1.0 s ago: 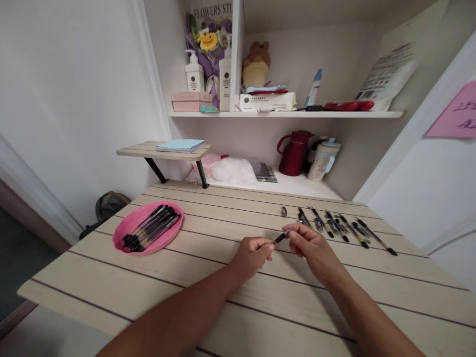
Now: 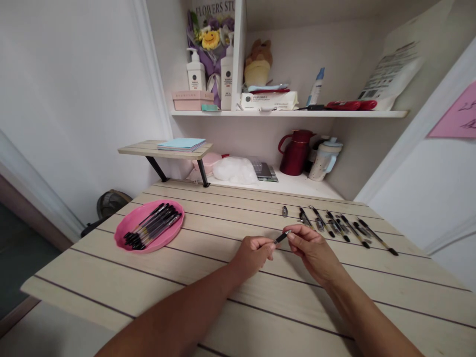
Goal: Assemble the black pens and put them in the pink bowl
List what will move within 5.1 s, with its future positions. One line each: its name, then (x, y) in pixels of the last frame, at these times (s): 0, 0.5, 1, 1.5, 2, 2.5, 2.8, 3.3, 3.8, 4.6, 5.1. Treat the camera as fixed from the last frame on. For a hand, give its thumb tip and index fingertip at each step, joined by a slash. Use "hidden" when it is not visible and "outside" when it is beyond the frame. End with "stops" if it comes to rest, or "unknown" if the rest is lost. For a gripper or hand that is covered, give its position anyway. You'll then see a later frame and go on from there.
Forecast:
black gel pen: (276, 242) (276, 243) (276, 242) (275, 242) (262, 231) (262, 231) (271, 242) (274, 243) (272, 244) (262, 230) (168, 204)
clear and black pen cap: (285, 211) (285, 211) (285, 211) (285, 211) (284, 208) (282, 216) (300, 219) (293, 222) (282, 235) (270, 223) (180, 195)
left hand: (275, 246)/(279, 251) (275, 246)/(278, 254) (276, 247)/(276, 257) (275, 247)/(276, 251) (267, 239)/(263, 239) (266, 237)/(265, 240) (274, 245)/(275, 249) (275, 247)/(275, 251) (275, 246)/(275, 252) (265, 235)/(266, 232) (175, 204)/(176, 204)
right hand: (288, 235)/(286, 231) (288, 235)/(286, 233) (288, 236)/(286, 233) (287, 235)/(286, 234) (281, 208)/(284, 209) (283, 220)/(284, 223) (302, 219)/(303, 221) (289, 226)/(289, 221) (278, 235)/(278, 230) (281, 232)/(275, 230) (268, 247)/(270, 251)

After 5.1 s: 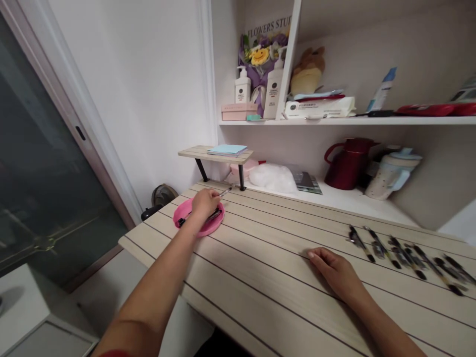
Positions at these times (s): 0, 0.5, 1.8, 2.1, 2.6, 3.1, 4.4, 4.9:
black gel pen: (216, 198) (199, 209) stops
clear and black pen cap: (225, 192) (201, 203) hidden hidden hidden hidden hidden hidden
black gel pen: (362, 244) (362, 244) (361, 235) (355, 225) (303, 242) (310, 246) (340, 265) (341, 263)
small silver pen tip: hidden hidden hidden hidden hidden (342, 229) (354, 254) (356, 251)
left hand: (220, 199)/(220, 200) (197, 207)/(195, 210) (335, 270)/(332, 268) (327, 256)/(323, 255) (303, 232)/(306, 236) (313, 241)/(317, 246) (339, 268)/(342, 282) (340, 267)/(345, 277)
right hand: (310, 255)/(311, 261) (309, 256)/(308, 262) (370, 252)/(372, 256) (359, 243)/(357, 251) (343, 238)/(341, 245) (354, 240)/(347, 241) (355, 252)/(354, 257) (359, 254)/(346, 245)

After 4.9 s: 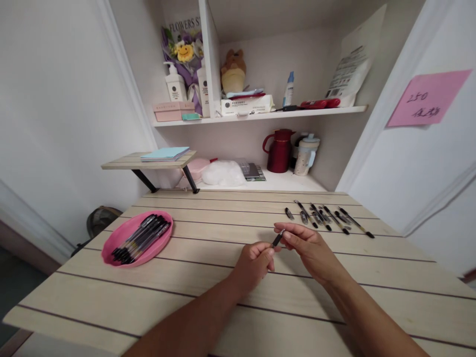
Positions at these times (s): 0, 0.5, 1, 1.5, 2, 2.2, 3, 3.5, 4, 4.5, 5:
black gel pen: (271, 248) (272, 250) (272, 249) (272, 249) (272, 249) (272, 248) (264, 240) (263, 240) (269, 245) stops
small silver pen tip: (283, 231) (282, 235) (280, 237) (282, 234) (281, 236) (282, 233) (271, 224) (271, 226) (278, 231) hidden hidden
clear and black pen cap: (289, 213) (289, 213) (289, 213) (289, 213) (289, 213) (289, 213) (286, 210) (279, 223) (293, 217) (278, 230) (274, 233)
left hand: (274, 250)/(281, 256) (274, 251)/(282, 256) (273, 251)/(281, 256) (274, 251)/(281, 257) (273, 251)/(281, 256) (273, 251)/(281, 255) (267, 243)/(273, 245) (265, 242)/(272, 245) (270, 249)/(276, 252) (268, 251)/(276, 253) (267, 254)/(271, 260)
right hand: (284, 234)/(277, 228) (282, 234)/(279, 231) (282, 237)/(281, 235) (283, 236)/(279, 233) (283, 237)/(281, 236) (283, 237)/(279, 233) (286, 210)/(287, 211) (277, 225)/(276, 229) (290, 222)/(285, 218) (276, 232)/(273, 231) (272, 236)/(272, 240)

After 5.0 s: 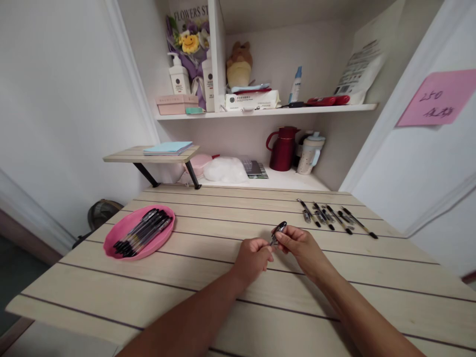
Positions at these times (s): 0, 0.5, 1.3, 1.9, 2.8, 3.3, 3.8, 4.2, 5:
black gel pen: (270, 244) (265, 236) (148, 225) (144, 224) stops
clear and black pen cap: (278, 230) (271, 224) (155, 219) hidden hidden hidden hidden hidden hidden
black gel pen: (311, 214) (311, 214) (311, 214) (311, 214) (302, 204) (258, 231) (265, 228) (274, 234) (289, 244)
small silver pen tip: hidden hidden hidden hidden hidden hidden hidden (295, 212) (303, 229)
left hand: (270, 251)/(274, 257) (264, 241)/(266, 244) (148, 232)/(151, 231) (243, 231)/(244, 229) (278, 240)/(279, 238) (258, 223)/(261, 226) (264, 227)/(270, 231) (275, 234)/(282, 240) (288, 248)/(295, 254)
right hand: (275, 233)/(275, 238) (272, 240)/(273, 243) (267, 250)/(268, 254) (272, 236)/(274, 244) (309, 219)/(310, 227) (293, 203)/(296, 210) (291, 197)/(292, 198) (295, 209)/(291, 209) (306, 228)/(301, 213)

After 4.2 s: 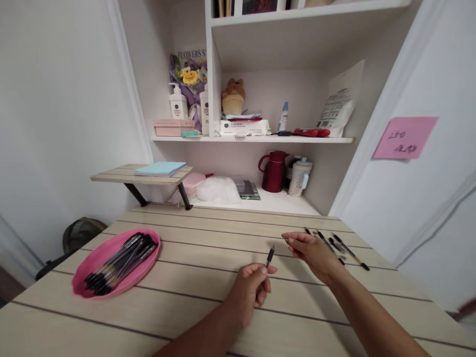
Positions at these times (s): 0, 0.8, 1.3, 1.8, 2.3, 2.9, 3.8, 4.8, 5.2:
black gel pen: (266, 268) (281, 281) (280, 285) (279, 280) (278, 279) (275, 279) (275, 278) (266, 268) (267, 271)
small silver pen tip: (287, 241) (296, 264) (296, 268) (291, 262) (290, 262) (286, 264) (287, 261) (274, 250) (278, 252)
clear and black pen cap: (299, 244) (299, 244) (299, 244) (299, 244) (299, 244) (299, 244) (299, 244) (295, 237) (293, 234)
left hand: (267, 268)/(275, 274) (280, 285)/(288, 292) (282, 287)/(289, 294) (279, 283)/(288, 291) (278, 283)/(287, 291) (278, 281)/(285, 288) (278, 281)/(285, 288) (267, 271)/(274, 276) (269, 273)/(275, 281)
right hand: (287, 238)/(283, 237) (298, 263)/(293, 245) (297, 268)/(290, 247) (295, 266)/(286, 253) (289, 269)/(284, 262) (287, 265)/(286, 261) (288, 263)/(284, 259) (291, 241)/(293, 241) (290, 239)/(289, 237)

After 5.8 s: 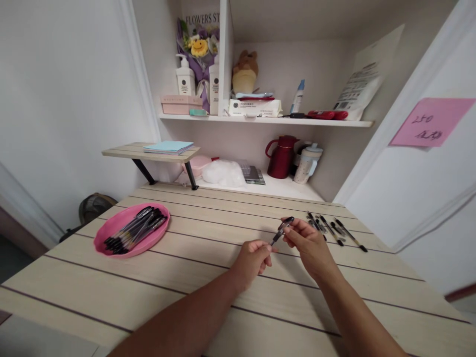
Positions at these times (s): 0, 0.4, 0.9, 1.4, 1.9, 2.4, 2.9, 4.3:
black gel pen: (271, 245) (269, 244) (268, 245) (265, 238) (213, 210) (141, 224) (144, 221) (139, 220)
clear and black pen cap: (286, 224) (279, 231) (276, 232) (272, 225) (223, 202) (147, 212) (152, 211) hidden
left hand: (272, 247)/(277, 254) (271, 247)/(275, 253) (268, 248)/(274, 255) (265, 243)/(271, 244) (210, 217)/(213, 211) (145, 226)/(140, 226) (147, 232)/(146, 232) (269, 263)/(274, 264)
right hand: (284, 228)/(282, 223) (277, 232)/(277, 238) (274, 234)/(272, 238) (278, 232)/(271, 237) (268, 246)/(266, 251) (266, 248)/(266, 253) (266, 248)/(265, 253) (324, 237)/(322, 239)

